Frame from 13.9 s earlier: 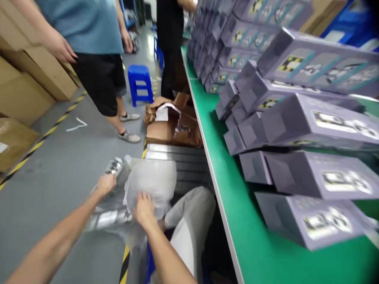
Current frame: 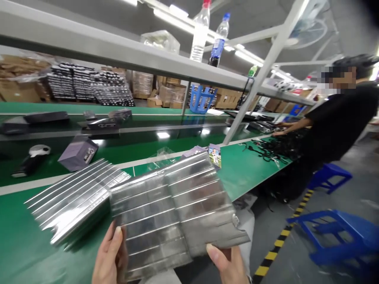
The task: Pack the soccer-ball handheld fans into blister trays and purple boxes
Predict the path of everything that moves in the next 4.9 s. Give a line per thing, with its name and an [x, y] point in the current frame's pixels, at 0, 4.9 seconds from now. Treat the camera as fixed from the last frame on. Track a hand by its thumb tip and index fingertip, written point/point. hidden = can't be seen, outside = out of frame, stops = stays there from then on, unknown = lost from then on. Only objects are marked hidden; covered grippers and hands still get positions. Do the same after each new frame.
left hand: [117, 227]/[112, 224] [75, 168]/[65, 162]
right hand: [209, 241]/[212, 218] [173, 165]/[170, 162]

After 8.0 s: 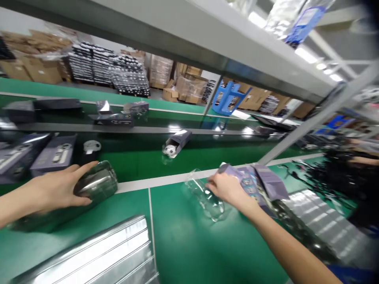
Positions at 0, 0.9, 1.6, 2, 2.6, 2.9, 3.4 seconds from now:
stack of clear blister trays: [98, 259] [98, 259] [98, 259] [98, 259] outside outside [126, 255]
short stack of clear blister trays: [71, 197] hidden hidden [230, 226] stops
purple fan box: [54, 154] [54, 154] [11, 229] [97, 177] [159, 143] stops
purple fan box: [17, 158] [17, 158] [17, 158] [17, 158] [17, 158] [17, 158] [79, 151]
soccer-ball handheld fan: [91, 150] [91, 150] [122, 162] [143, 171] [158, 162] stops
clear blister tray: [206, 197] hidden [126, 166] [148, 174] [157, 164] stops
clear blister tray: hidden hidden hidden hidden hidden [176, 193] [168, 201]
left hand: [90, 190]/[97, 163] [153, 154]/[147, 145] [17, 249]/[39, 199] [99, 196]/[102, 165] [102, 269]/[122, 208] [103, 275]/[130, 209] [110, 155]/[97, 147]

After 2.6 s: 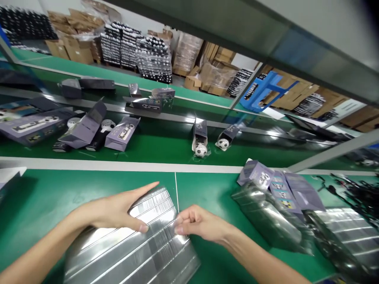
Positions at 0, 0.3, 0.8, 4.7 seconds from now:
stack of clear blister trays: [136, 243] [134, 246] [148, 223] [148, 223]
purple fan box: [123, 133] [123, 133] [131, 128] [234, 130]
purple fan box: [86, 126] [86, 126] [86, 126] [95, 188]
clear blister tray: hidden [208, 181] [190, 187] [230, 146]
left hand: [145, 228]/[155, 184] [148, 232]/[162, 186] [146, 136]/[134, 126] [107, 174]/[106, 176]
right hand: [173, 240]/[176, 241] [201, 186]/[210, 198] [205, 189]/[195, 179] unknown

